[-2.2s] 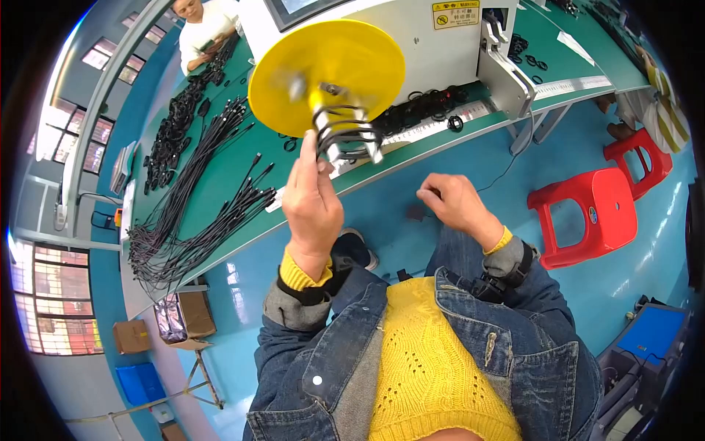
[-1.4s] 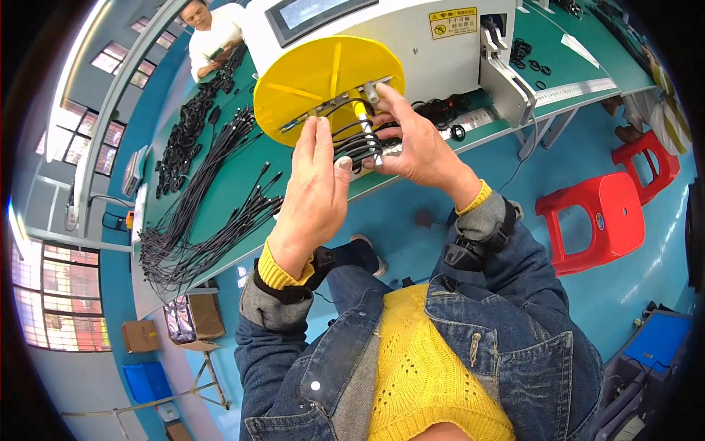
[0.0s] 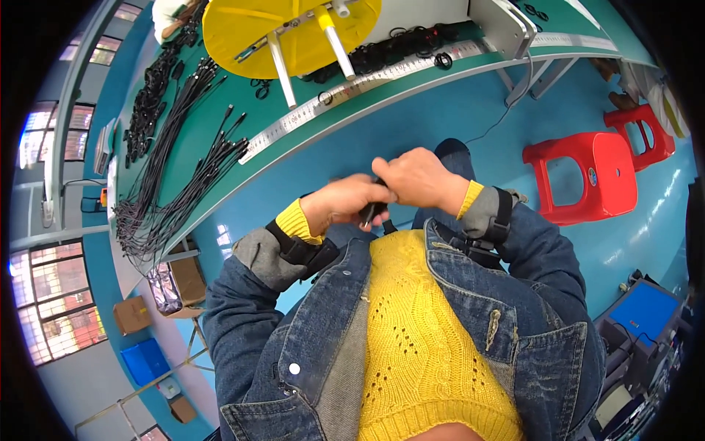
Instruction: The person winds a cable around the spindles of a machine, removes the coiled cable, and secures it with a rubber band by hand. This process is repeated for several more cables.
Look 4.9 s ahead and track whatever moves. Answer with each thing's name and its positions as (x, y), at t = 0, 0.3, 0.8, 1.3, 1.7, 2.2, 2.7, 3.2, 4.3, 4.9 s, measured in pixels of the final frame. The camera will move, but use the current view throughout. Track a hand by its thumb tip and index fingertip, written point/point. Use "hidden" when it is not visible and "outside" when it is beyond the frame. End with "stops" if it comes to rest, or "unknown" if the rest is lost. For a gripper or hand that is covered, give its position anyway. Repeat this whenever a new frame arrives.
black cable: (374, 205) (376, 190) (351, 186) (336, 190) (295, 177) (297, 164) (337, 169) (336, 170) (364, 172) (352, 189)
black rubber band: (325, 98) (325, 98) (325, 98) (325, 98) (328, 125) (333, 163) (368, 148) (351, 174) hidden hidden
left hand: (396, 197)/(393, 204) (399, 213)/(389, 211) (368, 205)/(364, 213) (349, 203)/(348, 210) (316, 183)/(319, 187) (312, 163)/(318, 164) (357, 173)/(354, 182) (355, 183)/(352, 179) (360, 179)/(360, 172) (372, 202)/(367, 193)
right hand: (391, 184)/(393, 172) (376, 194)/(372, 182) (356, 181)/(347, 173) (346, 187)/(335, 176) (313, 135)/(308, 126) (319, 158)/(321, 164) (365, 170)/(359, 163) (366, 176)/(363, 162) (381, 166)/(383, 157) (348, 197)/(348, 182)

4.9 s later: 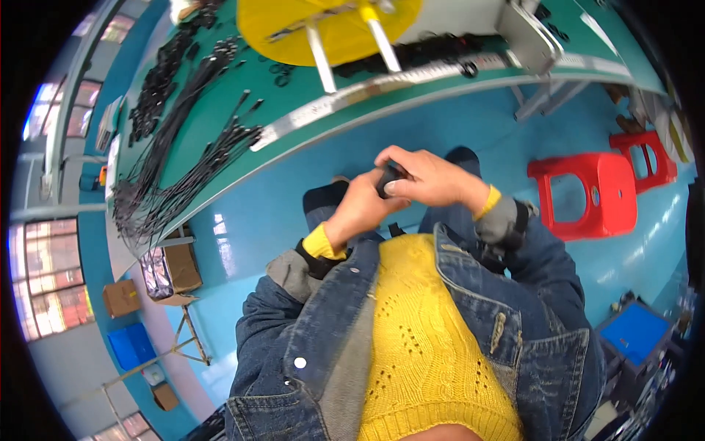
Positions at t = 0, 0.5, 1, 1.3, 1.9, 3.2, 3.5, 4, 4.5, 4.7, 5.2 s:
black cable: (389, 180) (288, 201) hidden hidden hidden hidden hidden hidden hidden hidden hidden
black cable: hidden hidden (180, 179) (168, 180) (385, 76) (352, 2) (356, 17) (387, 6) (394, 12) (398, 20) (441, 147)
left hand: (406, 196)/(401, 186) (293, 209)/(294, 214) (179, 180)/(178, 175) (169, 179)/(170, 176) (346, 89)/(348, 79) (316, 42)/(312, 17) (326, 59)/(319, 32) (384, 28)/outside (381, 15)/outside (386, 27)/(370, 4) (441, 157)/(422, 134)
right hand: (388, 187)/(388, 173) (342, 216)/(361, 216) (349, 223)/(358, 217) (355, 201)/(356, 187) (488, 72)/(489, 44) (455, 137)/(464, 140) (446, 135)/(454, 136) (410, 50)/(429, 31) (392, 40)/outside (389, 47)/outside (437, 141)/(458, 124)

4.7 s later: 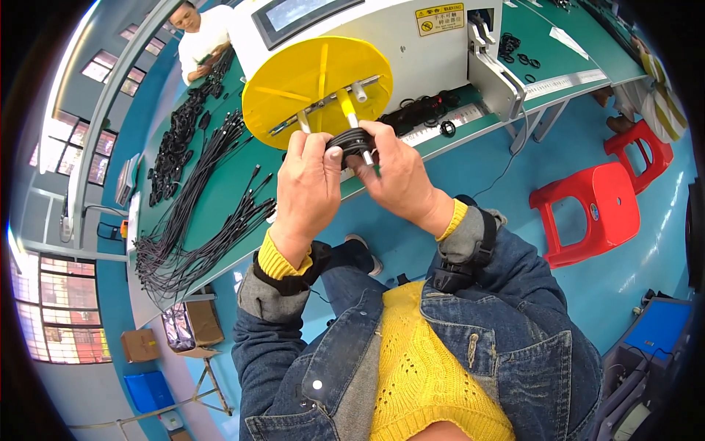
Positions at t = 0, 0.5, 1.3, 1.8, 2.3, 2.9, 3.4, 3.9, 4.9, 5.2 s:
black cable: (350, 143) (399, 232) (411, 251) (400, 244) (367, 233) (376, 204) (368, 187) (368, 204) (393, 239) (392, 228)
black rubber band: hidden hidden hidden hidden hidden (411, 133) (411, 133) (390, 222) hidden hidden
left hand: (341, 155)/(327, 135) (399, 241)/(382, 226) (431, 262)/(430, 262) (411, 254)/(407, 253) (386, 241)/(388, 246) (399, 211)/(397, 214) (391, 185)/(392, 190) (386, 209)/(389, 210) (393, 245)/(405, 240) (386, 236)/(390, 230)
right hand: (349, 164)/(362, 117) (398, 225)/(412, 211) (410, 243)/(415, 233) (404, 244)/(402, 235) (398, 219)/(400, 208) (410, 126)/(416, 128) (407, 120)/(412, 129) (402, 221)/(394, 226) (402, 228)/(402, 221) (405, 223)/(407, 218)

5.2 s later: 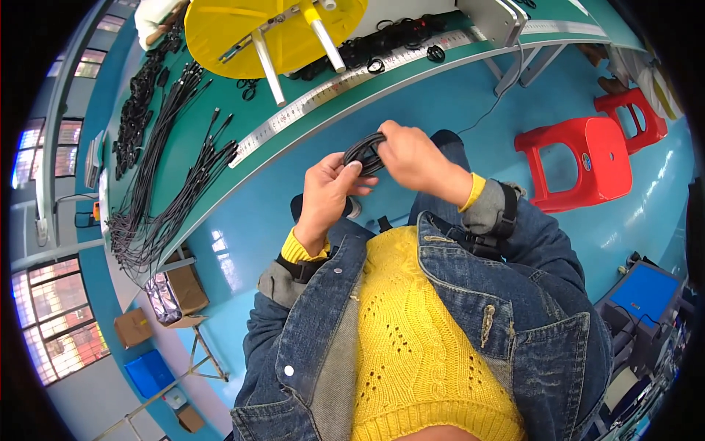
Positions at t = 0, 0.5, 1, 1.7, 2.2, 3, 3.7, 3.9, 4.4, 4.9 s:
black cable: (366, 154) (357, 191) (316, 207) hidden hidden hidden hidden hidden hidden hidden
black cable: hidden hidden hidden hidden (133, 175) (191, 266) outside outside (224, 37) (249, 26)
left hand: (359, 164)/(364, 157) (378, 207)/(375, 206) (327, 212)/(321, 204) (160, 191)/(153, 183) (144, 183)/(139, 176) (354, 243)/(349, 169) (248, 3)/(246, 3) (242, 13)/(242, 11) (212, 61)/(208, 55) (223, 77)/(213, 59)
right hand: (382, 146)/(384, 141) (360, 186)/(357, 170) (302, 216)/(302, 199) (303, 232)/(314, 224) (301, 184)/(299, 164) (465, 107)/(452, 59) outside outside/(360, 1) (416, 120)/(422, 120) (410, 135)/(415, 137)

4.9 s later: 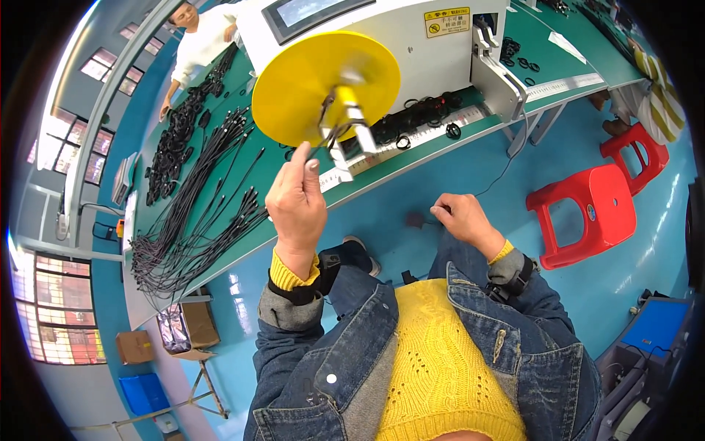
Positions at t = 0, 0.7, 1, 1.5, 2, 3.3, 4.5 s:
black cable: (334, 123) (373, 121) (371, 122) (371, 125) (404, 217) (410, 241) (383, 149)
left hand: (314, 160)/(306, 143) (367, 135)/(335, 106) (367, 136)/(334, 99) (370, 136)/(354, 122) (399, 213)/(385, 204) (425, 257)/(420, 260) (403, 145)/(400, 146)
right hand: (435, 210)/(438, 211) (382, 150)/(395, 125) (372, 141)/(391, 82) (368, 136)/(381, 99) (406, 211)/(409, 195) (412, 237)/(413, 231) (409, 149)/(407, 148)

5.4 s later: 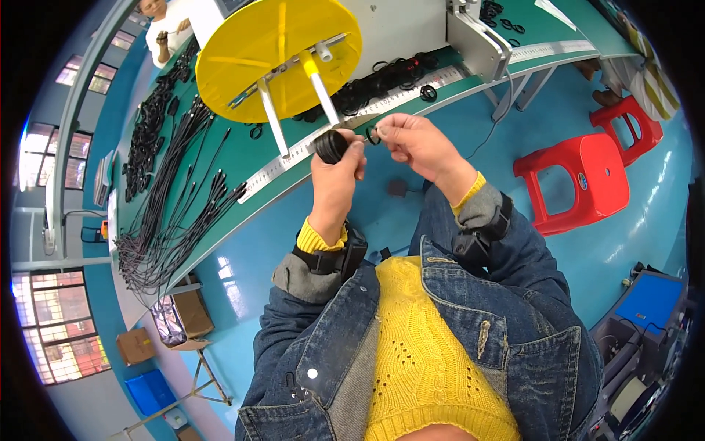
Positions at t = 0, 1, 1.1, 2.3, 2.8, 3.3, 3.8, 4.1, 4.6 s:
black cable: (331, 147) (304, 188) (306, 189) hidden (324, 224) (312, 234) (314, 230) (324, 223) (331, 226)
black rubber band: (373, 135) (347, 199) (350, 207) hidden hidden hidden hidden hidden hidden
left hand: (358, 145)/(353, 140) (341, 192)/(332, 183) (339, 191)/(331, 183) (365, 222)/(364, 221) (327, 212)/(338, 202) (310, 226)/(332, 218) (306, 215)/(329, 221) (326, 219)/(333, 220) (336, 224)/(340, 224)
right hand: (379, 129)/(377, 133) (353, 205)/(350, 210) (352, 220)/(349, 225) (327, 215)/(342, 194) (331, 242)/(305, 197) (318, 256)/(295, 207) (312, 210)/(312, 203) (315, 212)/(320, 209) (329, 210)/(329, 204)

